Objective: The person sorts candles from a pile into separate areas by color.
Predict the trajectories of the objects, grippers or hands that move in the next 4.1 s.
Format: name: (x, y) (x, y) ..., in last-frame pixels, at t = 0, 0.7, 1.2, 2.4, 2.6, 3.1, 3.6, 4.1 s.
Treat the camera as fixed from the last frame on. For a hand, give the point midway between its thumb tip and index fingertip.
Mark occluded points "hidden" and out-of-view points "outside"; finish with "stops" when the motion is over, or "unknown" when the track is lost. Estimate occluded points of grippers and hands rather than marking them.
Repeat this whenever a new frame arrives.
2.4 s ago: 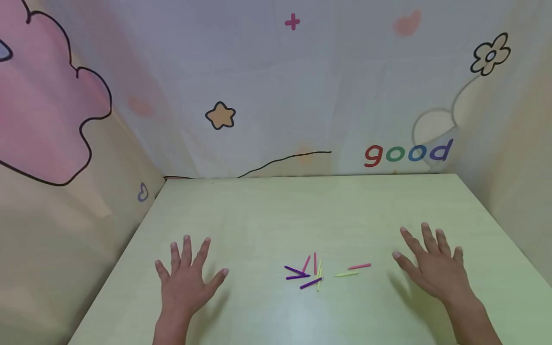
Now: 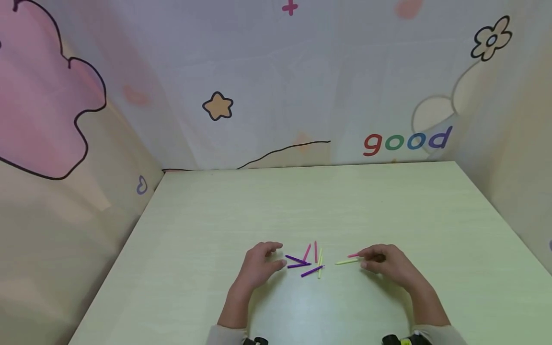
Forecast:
purple candle: (296, 259) (296, 259) (296, 260) (295, 260) (293, 257) (293, 254) (296, 241) (302, 232)
left hand: (286, 248) (289, 252) (290, 253) (288, 256) (285, 251) (285, 247) (289, 238) (294, 230)

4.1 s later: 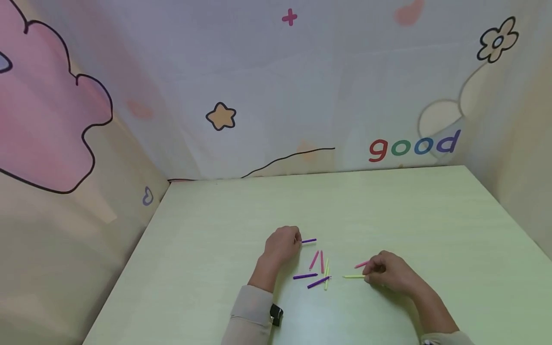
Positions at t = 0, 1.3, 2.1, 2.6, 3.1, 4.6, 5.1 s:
purple candle: (308, 241) (315, 217) stops
left hand: (300, 238) (308, 215) (312, 218) (312, 226) (314, 241) (298, 259) (298, 258)

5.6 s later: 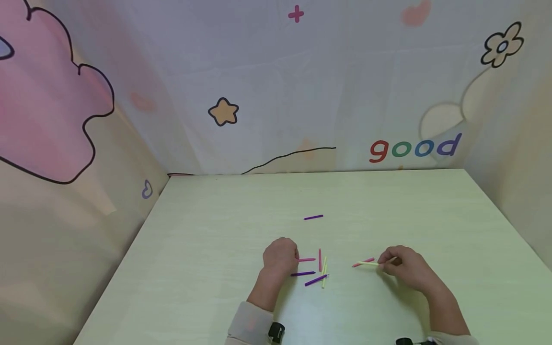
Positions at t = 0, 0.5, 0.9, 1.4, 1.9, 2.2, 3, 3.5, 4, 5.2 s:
yellow candle: (369, 265) (387, 252) (405, 245) (412, 245) (411, 248) stops
pink candle: (305, 260) (305, 260) (306, 260) (305, 260) (305, 259) (305, 260) (305, 260) (305, 259) (305, 259) (290, 249)
left hand: (297, 254) (297, 254) (297, 254) (297, 255) (297, 255) (296, 255) (296, 255) (296, 255) (296, 255) (283, 247)
right hand: (377, 260) (393, 252) (409, 243) (416, 243) (417, 246) (415, 245) (387, 248) (372, 250) (365, 256) (364, 258)

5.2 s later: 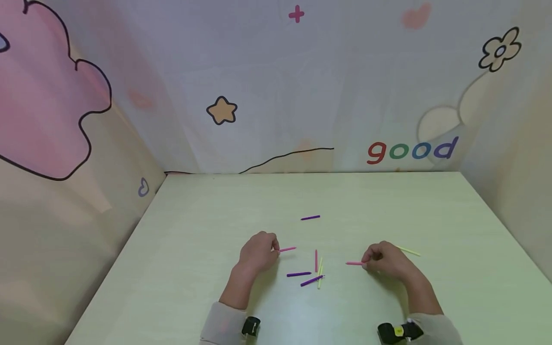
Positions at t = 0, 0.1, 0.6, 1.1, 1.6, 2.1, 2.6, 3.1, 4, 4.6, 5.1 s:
pink candle: (287, 249) (284, 248) (263, 241) (248, 243) (238, 249) stops
left hand: (279, 247) (276, 246) (259, 240) (244, 241) (236, 246) (236, 247) (239, 243) (249, 249) (273, 258) (287, 263) (293, 267)

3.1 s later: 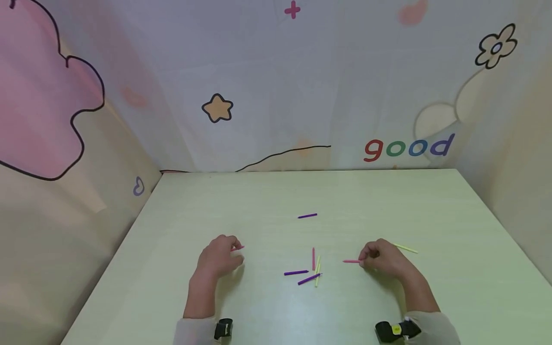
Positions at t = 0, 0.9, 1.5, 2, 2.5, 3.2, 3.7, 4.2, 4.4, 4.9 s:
left hand: (245, 248) (270, 257) (284, 262) stops

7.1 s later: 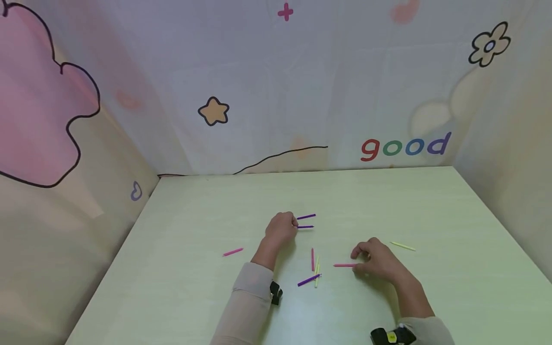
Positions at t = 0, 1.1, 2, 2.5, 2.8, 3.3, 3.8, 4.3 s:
left hand: (296, 224) (299, 219) (303, 250) (308, 266) (315, 268) (326, 261) (330, 258) (335, 261)
right hand: (350, 258) (353, 258) (352, 259) (352, 259) (351, 258) (352, 258) (362, 260) (365, 261)

